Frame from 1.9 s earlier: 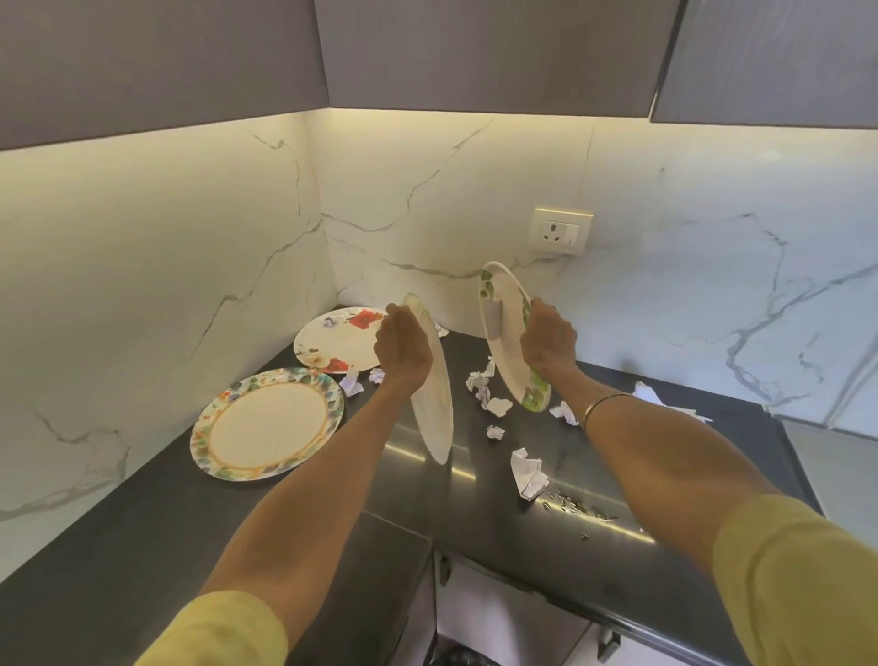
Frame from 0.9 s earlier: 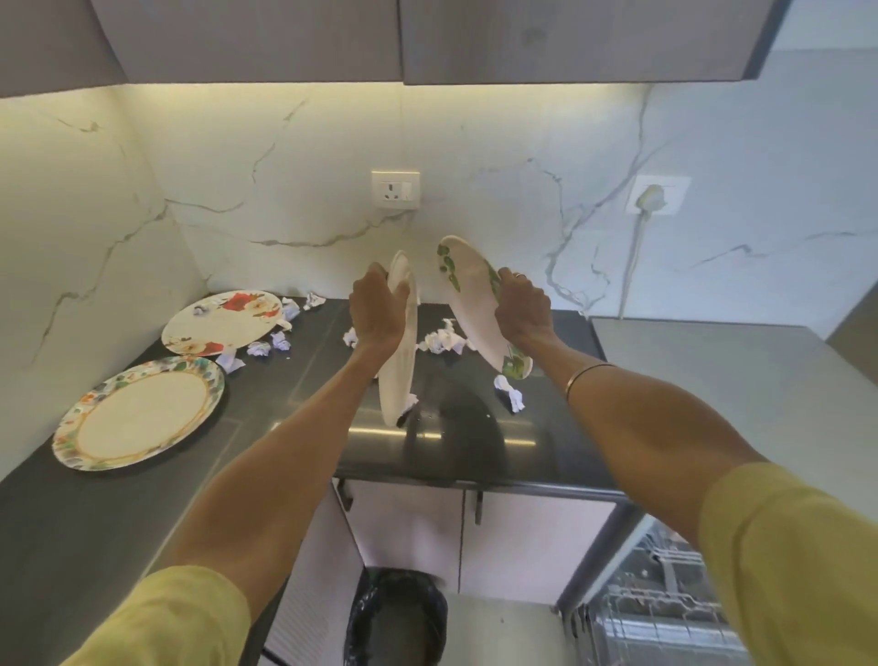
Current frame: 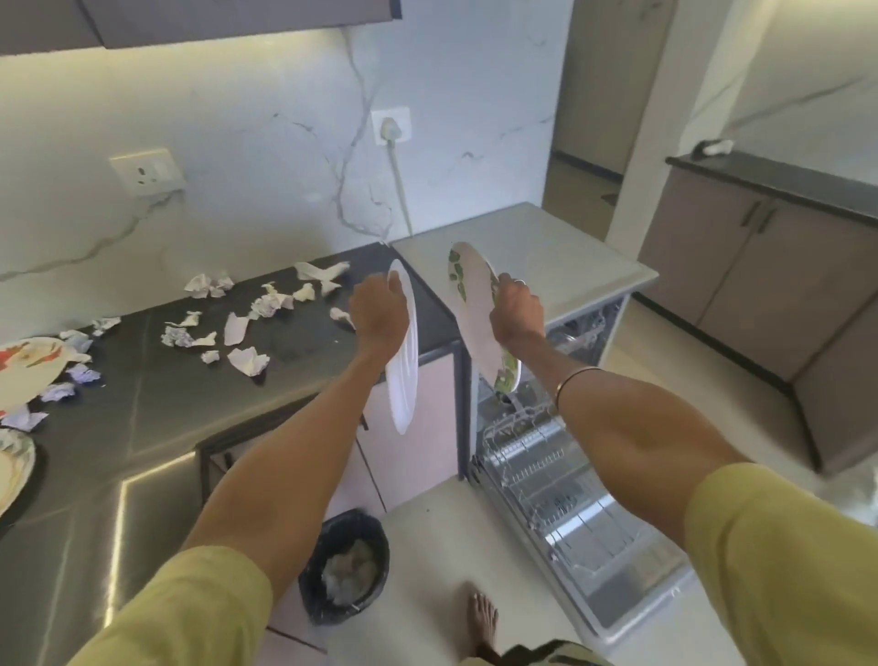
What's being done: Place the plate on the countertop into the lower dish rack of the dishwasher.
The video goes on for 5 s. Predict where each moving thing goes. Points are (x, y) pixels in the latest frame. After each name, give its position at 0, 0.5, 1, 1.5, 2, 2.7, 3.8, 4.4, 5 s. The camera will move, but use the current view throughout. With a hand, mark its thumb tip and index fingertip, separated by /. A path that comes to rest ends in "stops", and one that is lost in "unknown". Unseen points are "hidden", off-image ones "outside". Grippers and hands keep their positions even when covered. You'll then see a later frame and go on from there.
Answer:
white plate with green leaf pattern: (481, 319) (599, 375) (694, 413) (736, 434) (744, 425) (694, 398) (664, 435) (650, 461) (646, 464)
white plate with floral rim: (403, 347) (509, 413) (591, 439) (615, 466) (629, 489) (609, 450) (611, 464) (605, 478) (604, 477)
left hand: (388, 268)/(388, 293) (534, 334)/(524, 362) (665, 379)/(655, 389) (696, 405)/(686, 409) (695, 415)/(677, 408) (673, 385)/(643, 375) (675, 415)/(658, 415) (661, 431)/(644, 432) (667, 442)/(648, 441)
right hand: (507, 303)/(504, 287) (656, 364)/(647, 348) (783, 400)/(766, 383) (835, 412)/(819, 401) (825, 382)/(810, 378) (746, 349)/(740, 345) (712, 388)/(708, 390) (685, 420)/(682, 415) (678, 422)/(677, 421)

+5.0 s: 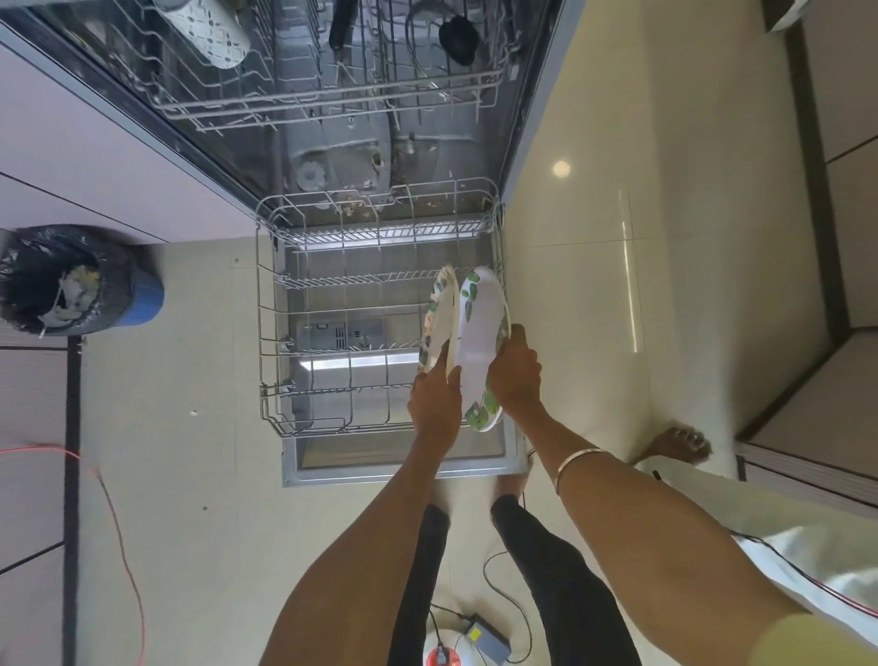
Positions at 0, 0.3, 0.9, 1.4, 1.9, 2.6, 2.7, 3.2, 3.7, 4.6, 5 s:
white plate with floral rim: (439, 330) (439, 327) (440, 311) (440, 311) (440, 311) hidden hidden hidden hidden hidden hidden
left hand: (454, 366)/(439, 345) (460, 398)/(439, 371) (450, 418)/(433, 388) (423, 427)/(418, 420) (203, 465)/(217, 444) outside outside outside outside outside outside
right hand: (497, 347)/(508, 341) (491, 346)/(513, 338) (516, 355)/(534, 339) (526, 389)/(523, 356) (304, 404)/(311, 381) outside outside outside outside outside outside

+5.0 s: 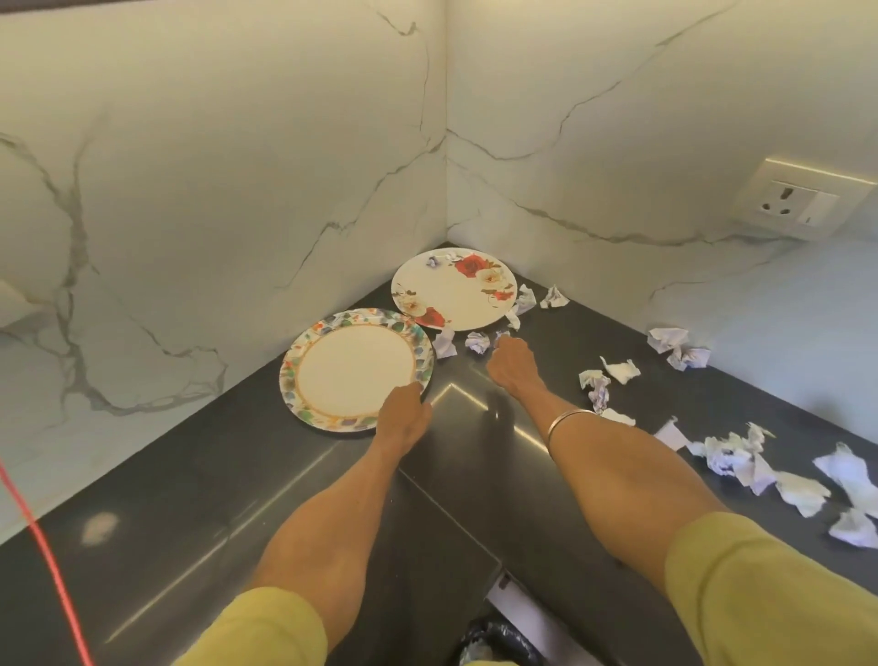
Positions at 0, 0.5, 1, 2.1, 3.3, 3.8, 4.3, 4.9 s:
plate with multicolored rim and orange ring: (357, 369) (357, 369) (355, 373) (388, 310) (722, 597) outside hidden hidden
white plate with red flowers: (454, 288) (454, 288) (456, 288) (525, 259) outside outside hidden hidden
left hand: (425, 401)/(420, 398) (417, 402)/(418, 376) (424, 418)/(417, 389) (386, 257)/(382, 276) (767, 508)/(722, 511) outside unknown
right hand: (501, 360)/(500, 354) (497, 320)/(497, 324) (476, 321)/(484, 327) (530, 250)/(545, 239) outside outside unknown

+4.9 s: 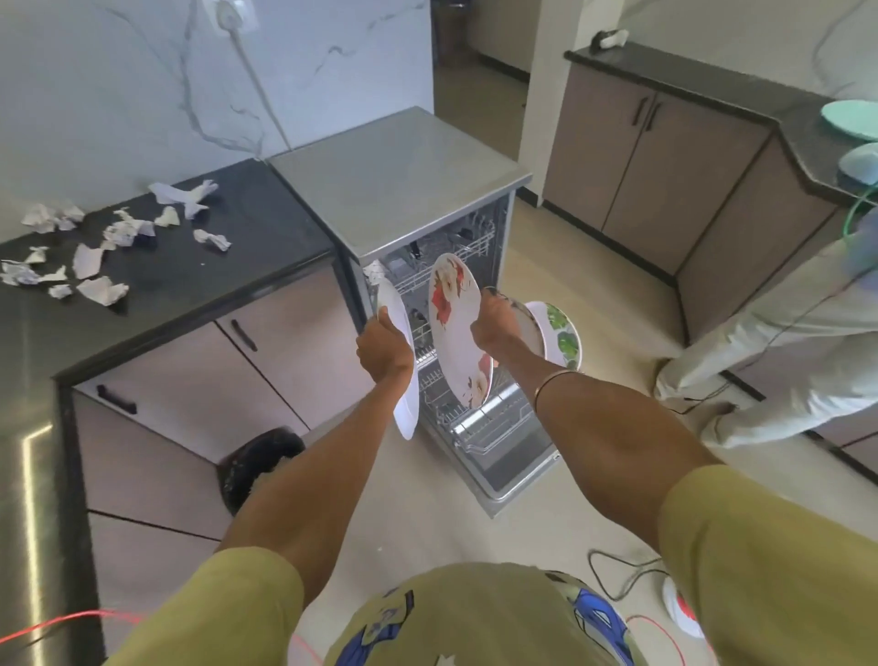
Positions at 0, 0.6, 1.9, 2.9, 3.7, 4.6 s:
plate with multicolored rim and orange ring: (398, 357) (518, 361) (529, 316) (504, 335) stops
white plate with red flowers: (460, 331) (561, 345) (551, 304) (519, 337) (513, 337) (514, 331)
left hand: (377, 307)/(382, 321) (500, 315)/(493, 335) (512, 306)/(504, 311) (507, 346)/(507, 348) (521, 331)/(509, 334) (526, 346)/(515, 344)
right hand: (486, 321)/(482, 305) (583, 332)/(580, 308) (552, 276)/(550, 277) (529, 330)/(525, 325) (527, 342)/(528, 332) (531, 344)/(529, 337)

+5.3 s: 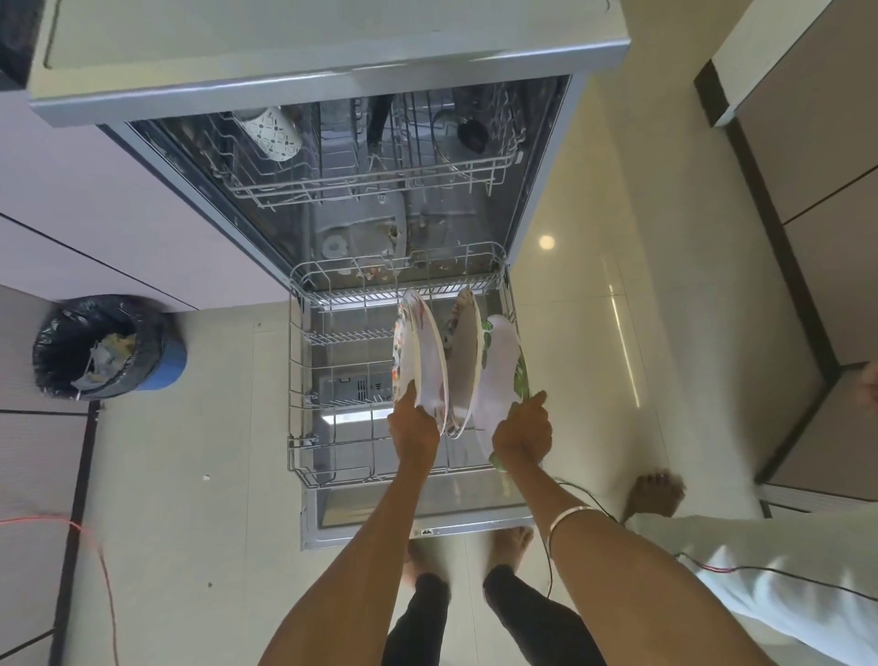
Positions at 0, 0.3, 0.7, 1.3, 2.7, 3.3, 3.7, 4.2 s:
white plate with green leaf pattern: (501, 384) (501, 377) (505, 360) (503, 369) (463, 197) stops
plate with multicolored rim and orange ring: (407, 364) (411, 360) (413, 355) (395, 383) stops
lower wire dish rack: (403, 371) (403, 371) (403, 371) (403, 371) (395, 389) (393, 377) (394, 355) (391, 340)
left hand: (415, 408)/(413, 383) (420, 408)/(417, 380) (418, 403)/(413, 376) (402, 472)/(392, 448) (391, 402)/(396, 398) (390, 355)/(397, 357) (387, 335)/(393, 330) (385, 306)/(391, 306)
right hand: (510, 419)/(541, 400) (523, 380)/(528, 372) (532, 349)/(531, 364) (516, 417)/(553, 392) (436, 406)/(429, 397) (429, 356)/(419, 360) (427, 338)/(417, 330) (429, 304)/(422, 304)

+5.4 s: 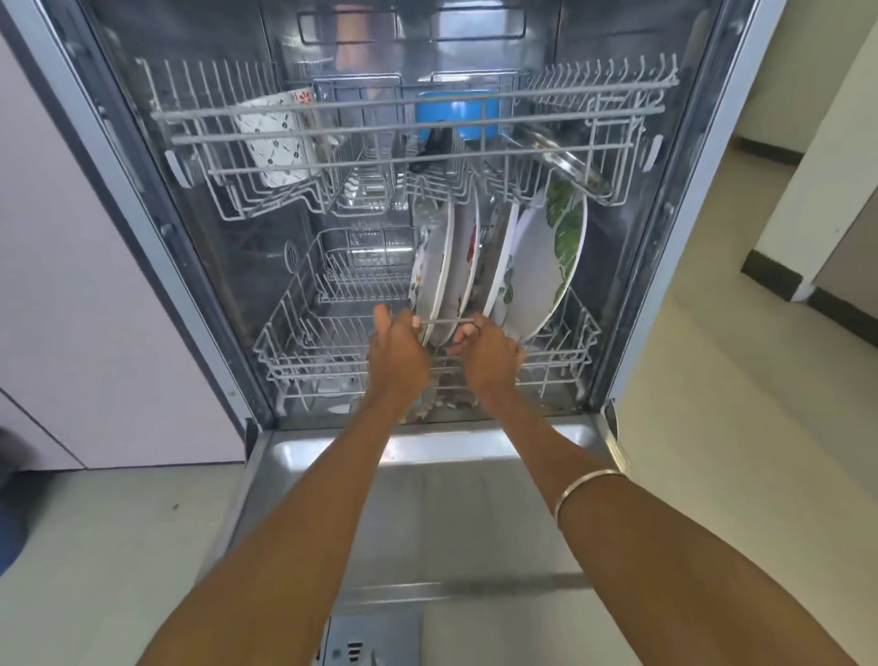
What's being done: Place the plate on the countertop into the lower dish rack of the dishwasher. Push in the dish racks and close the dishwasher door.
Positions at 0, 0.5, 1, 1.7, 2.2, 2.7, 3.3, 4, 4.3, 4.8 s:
lower wire dish rack: (427, 327) (428, 327) (424, 348) stops
stainless steel dishwasher door: (432, 563) (432, 563) (432, 563) (432, 563) (432, 563) (432, 563) outside outside outside (431, 472)
left hand: (416, 330)/(416, 329) (412, 347)/(414, 317) (368, 416)/(359, 379) (402, 625)/(393, 579) outside unknown
right hand: (471, 337)/(451, 339) (458, 338)/(451, 343) (497, 399)/(491, 357) (567, 604)/(580, 547) outside unknown

